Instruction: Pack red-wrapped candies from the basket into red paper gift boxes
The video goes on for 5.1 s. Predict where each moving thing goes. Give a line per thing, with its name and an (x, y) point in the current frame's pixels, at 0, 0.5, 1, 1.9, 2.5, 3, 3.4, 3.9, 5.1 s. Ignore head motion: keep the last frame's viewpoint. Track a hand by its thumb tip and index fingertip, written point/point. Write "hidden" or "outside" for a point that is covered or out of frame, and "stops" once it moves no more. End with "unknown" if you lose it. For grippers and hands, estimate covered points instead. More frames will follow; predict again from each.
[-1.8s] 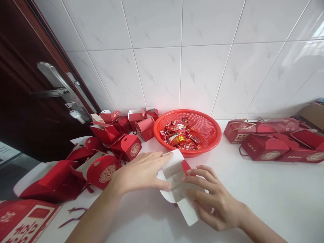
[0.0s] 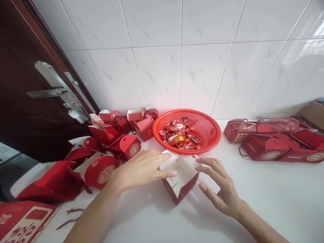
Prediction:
red and white wrapped candy: (179, 126) (179, 126) (179, 126) (179, 126) (179, 126) (174, 119) (169, 109) (171, 108) (171, 104)
left hand: (177, 171)/(169, 165) (175, 142)/(173, 145) (172, 141)/(168, 150) (172, 141)/(169, 152) (173, 141)/(169, 152) (172, 142)/(168, 152) (172, 140)/(173, 142) (175, 129)/(175, 132) (178, 120)/(176, 127)
right hand: (200, 181)/(196, 171) (209, 166)/(201, 163) (204, 138)/(200, 139) (174, 133)/(173, 126) (176, 128)/(177, 125) (173, 126)/(174, 126) (174, 116)/(174, 115) (174, 121)/(171, 117) (176, 123)/(176, 123)

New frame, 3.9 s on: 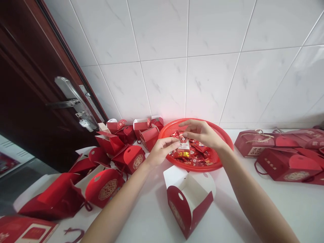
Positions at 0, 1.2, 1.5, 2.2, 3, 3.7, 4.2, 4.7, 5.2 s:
red and white wrapped candy: hidden (179, 120) (180, 122) (186, 121) (185, 120) (184, 122) (184, 121) (184, 123) (175, 119)
left hand: (182, 143)/(182, 145) (186, 132)/(183, 139) (186, 132)/(184, 140) (189, 136)/(188, 139) (188, 134)/(183, 141) (190, 135)/(186, 140) (189, 135)/(185, 141) (190, 135)/(184, 141) (184, 131)/(180, 137)
right hand: (182, 134)/(178, 129) (184, 135)/(184, 134) (183, 139)/(190, 139) (185, 134)/(188, 136) (183, 136)/(187, 138) (185, 135)/(193, 139) (185, 133)/(191, 138) (186, 134)/(190, 138) (189, 125)/(191, 132)

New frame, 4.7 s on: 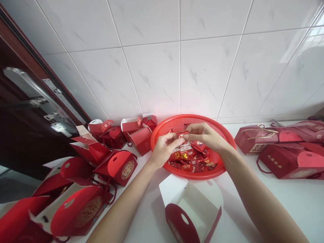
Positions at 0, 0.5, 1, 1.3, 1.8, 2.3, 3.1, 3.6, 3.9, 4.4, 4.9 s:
red and white wrapped candy: (184, 142) (179, 138) (175, 137) (175, 137) (169, 133) (170, 132) (169, 133) (168, 131) stops
red candy with yellow print: hidden hidden hidden hidden hidden hidden (181, 122) (173, 121) (172, 124) (167, 122) (169, 124)
left hand: (188, 138)/(181, 145) (181, 133)/(176, 140) (174, 132)/(171, 136) (175, 133)/(170, 136) (169, 129)/(165, 134) (170, 129)/(166, 132) (169, 128)/(165, 133) (170, 126)/(164, 131) (169, 124)/(165, 128) (165, 124)/(161, 128) (166, 125)/(163, 129)
right hand: (183, 136)/(188, 140) (186, 124)/(188, 133) (183, 162)/(177, 153) (186, 135)/(185, 134) (189, 128)/(185, 123) (178, 147)/(174, 142) (179, 123)/(181, 121) (180, 122)/(182, 123) (177, 129)/(177, 127) (178, 130)/(174, 128) (186, 148)/(180, 147)

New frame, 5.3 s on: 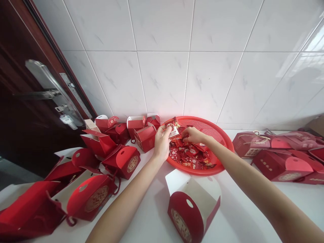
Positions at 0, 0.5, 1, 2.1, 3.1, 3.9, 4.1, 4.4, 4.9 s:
red and white wrapped candy: (173, 130) (170, 130) (171, 130) (171, 131) (172, 130) (172, 131) (173, 131) (173, 131) (186, 143)
red candy with yellow print: (176, 124) (173, 122) (174, 123) (175, 123) (175, 123) (175, 123) (176, 124) (176, 124) (196, 138)
red wrapped candies: hidden hidden hidden hidden hidden hidden hidden (200, 146) (227, 165)
left hand: (173, 125)/(169, 127) (170, 124)/(167, 126) (171, 125)/(167, 127) (171, 125)/(169, 127) (172, 125)/(169, 127) (173, 125)/(169, 128) (173, 125)/(170, 127) (173, 125)/(170, 126) (190, 137)/(188, 135)
right hand: (185, 141)/(183, 140) (186, 129)/(185, 127) (184, 148)/(181, 148) (179, 142)/(179, 142) (193, 151)/(194, 150) (198, 156)/(192, 153) (195, 155)/(193, 151) (187, 145)/(187, 143) (226, 182)/(214, 164)

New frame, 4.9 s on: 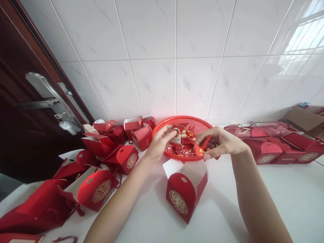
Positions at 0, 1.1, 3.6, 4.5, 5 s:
red paper gift box: (186, 190) (185, 210) (176, 194) (168, 188) (169, 187)
red and white wrapped candy: (176, 136) (187, 195) (176, 183) (166, 178) (169, 181)
red wrapped candies: (206, 148) (207, 211) (200, 199) (187, 197) (187, 197)
left hand: (179, 131)/(177, 129) (187, 197)/(191, 206) (165, 190)/(170, 194) (159, 174)/(159, 183) (167, 182)/(169, 192)
right hand: (204, 160)/(197, 150) (211, 213)/(210, 216) (207, 190)/(209, 206) (194, 190)/(194, 202) (196, 190)/(193, 202)

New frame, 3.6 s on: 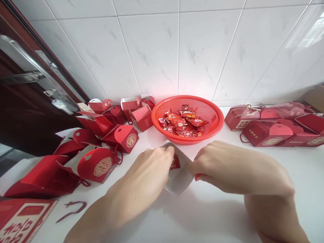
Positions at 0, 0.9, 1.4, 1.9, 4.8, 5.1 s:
red paper gift box: (175, 171) (167, 165) (169, 165) (178, 172) (186, 185) (187, 177)
red and white wrapped candy: (174, 161) (164, 157) (167, 160) (175, 172) hidden hidden
red wrapped candies: (198, 177) (185, 175) (184, 174) (202, 164) (185, 189) (188, 181)
left hand: (163, 167)/(168, 172) (156, 153)/(156, 161) (165, 161)/(167, 169) (174, 173)/(178, 170) (171, 193)/(183, 172) (184, 180)/(181, 167)
right hand: (206, 169)/(207, 184) (192, 169)/(192, 179) (194, 168)/(191, 179) (197, 167)/(193, 176) (200, 172)/(192, 175) (200, 168)/(192, 171)

